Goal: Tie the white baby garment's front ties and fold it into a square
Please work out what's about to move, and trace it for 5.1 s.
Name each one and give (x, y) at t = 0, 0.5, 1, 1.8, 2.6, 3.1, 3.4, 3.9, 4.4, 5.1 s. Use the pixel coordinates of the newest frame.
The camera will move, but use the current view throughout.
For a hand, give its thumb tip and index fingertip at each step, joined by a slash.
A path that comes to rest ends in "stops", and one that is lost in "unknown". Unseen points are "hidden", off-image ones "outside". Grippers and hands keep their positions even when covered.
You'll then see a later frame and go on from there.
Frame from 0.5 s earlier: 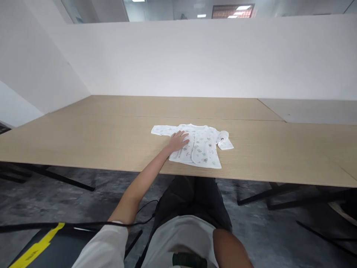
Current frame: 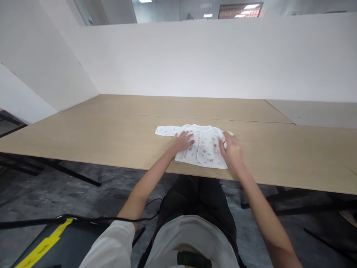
left hand: (193, 141)/(193, 135) (194, 141)/(193, 135) (199, 131)/(199, 130) (199, 131)/(200, 132) (199, 130)/(200, 131) (199, 130)/(200, 131) (200, 130)/(201, 131) (199, 130)/(200, 130) (200, 136)/(201, 131) (200, 137)/(202, 131)
right hand: (219, 144)/(220, 135) (237, 134)/(236, 134) (204, 131)/(201, 131) (204, 132)/(202, 133) (203, 133)/(203, 131) (203, 133)/(204, 131) (203, 133)/(205, 130) (204, 131)/(205, 129) (205, 136)/(204, 135) (203, 139)/(204, 136)

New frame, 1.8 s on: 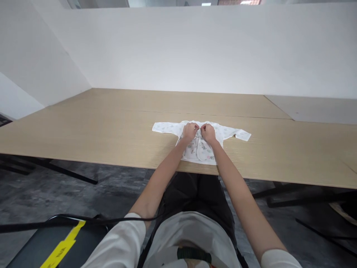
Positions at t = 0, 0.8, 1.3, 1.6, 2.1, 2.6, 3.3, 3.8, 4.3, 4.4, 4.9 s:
left hand: (198, 127)/(199, 129) (198, 127)/(199, 128) (198, 126)/(199, 128) (198, 126)/(200, 128) (198, 126)/(199, 127) (199, 133)/(200, 128) (199, 133)/(201, 127) (200, 132)/(202, 127) (201, 144)/(203, 137) stops
right hand: (203, 128)/(201, 129) (202, 129)/(202, 127) (202, 129)/(203, 127) (202, 129)/(204, 126) (203, 128)/(204, 125) (204, 133)/(203, 131) (202, 136)/(203, 132) (203, 134)/(203, 130) (202, 146)/(203, 147) stops

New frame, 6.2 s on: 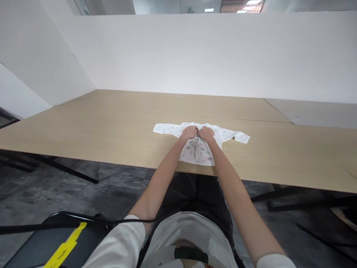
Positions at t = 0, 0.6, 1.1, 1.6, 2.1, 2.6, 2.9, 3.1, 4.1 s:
right hand: (198, 130)/(203, 130) (204, 131)/(203, 130) (203, 130)/(201, 130) (202, 130)/(202, 130) (199, 135)/(204, 140) (204, 136)/(206, 139) (204, 137)/(205, 138) (204, 138)/(202, 137) (199, 137)/(203, 137)

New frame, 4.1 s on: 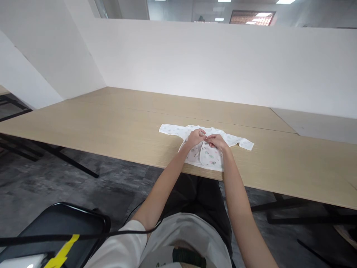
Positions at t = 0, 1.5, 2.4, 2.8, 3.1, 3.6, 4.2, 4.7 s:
left hand: (204, 138)/(206, 134) (201, 140)/(206, 137) (202, 151)/(209, 143) (203, 149)/(208, 142) (204, 149)/(208, 141) (203, 150)/(208, 142) (205, 148)/(207, 143) (202, 150)/(205, 144)
right hand: (204, 140)/(207, 140) (203, 140)/(207, 144) (206, 151)/(207, 151) stops

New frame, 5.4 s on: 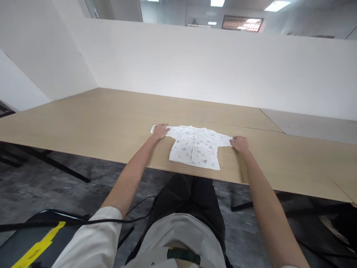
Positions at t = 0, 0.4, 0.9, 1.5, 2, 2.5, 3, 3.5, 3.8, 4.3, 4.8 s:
white patterned baby garment: (196, 146) (198, 132) (200, 144) (202, 146) (200, 146) (202, 145) (203, 146) (203, 145) (202, 146) (202, 153) (201, 142)
left hand: (169, 128)/(169, 126) (169, 107)/(165, 107) (161, 140)/(162, 140) (150, 135)/(151, 135) (155, 141)/(155, 139) (154, 141)/(156, 139) (192, 138)/(194, 134) (201, 160)/(206, 156) (179, 155)/(186, 155) (174, 159)/(184, 158) (182, 130)/(187, 126)
right hand: (233, 140)/(234, 139) (242, 121)/(244, 122) (249, 150)/(249, 150) (262, 152)/(260, 152) (222, 144)/(219, 141) (185, 158)/(182, 154) (145, 246)/(148, 239) (164, 219)/(160, 220) (226, 167)/(221, 161) (227, 169)/(222, 164) (223, 137)/(222, 136)

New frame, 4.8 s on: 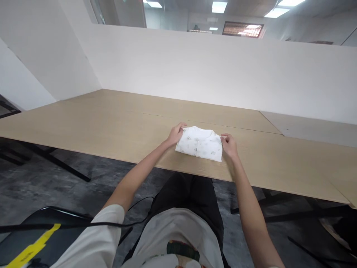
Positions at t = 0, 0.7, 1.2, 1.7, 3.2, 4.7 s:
white patterned baby garment: (200, 143) (198, 146) (199, 147) (199, 148) (207, 128) (196, 152)
left hand: (181, 131)/(186, 127) (182, 135)/(186, 130) (179, 133)/(183, 131) (185, 136)/(185, 133) (186, 113)/(182, 100) (187, 132)/(188, 134)

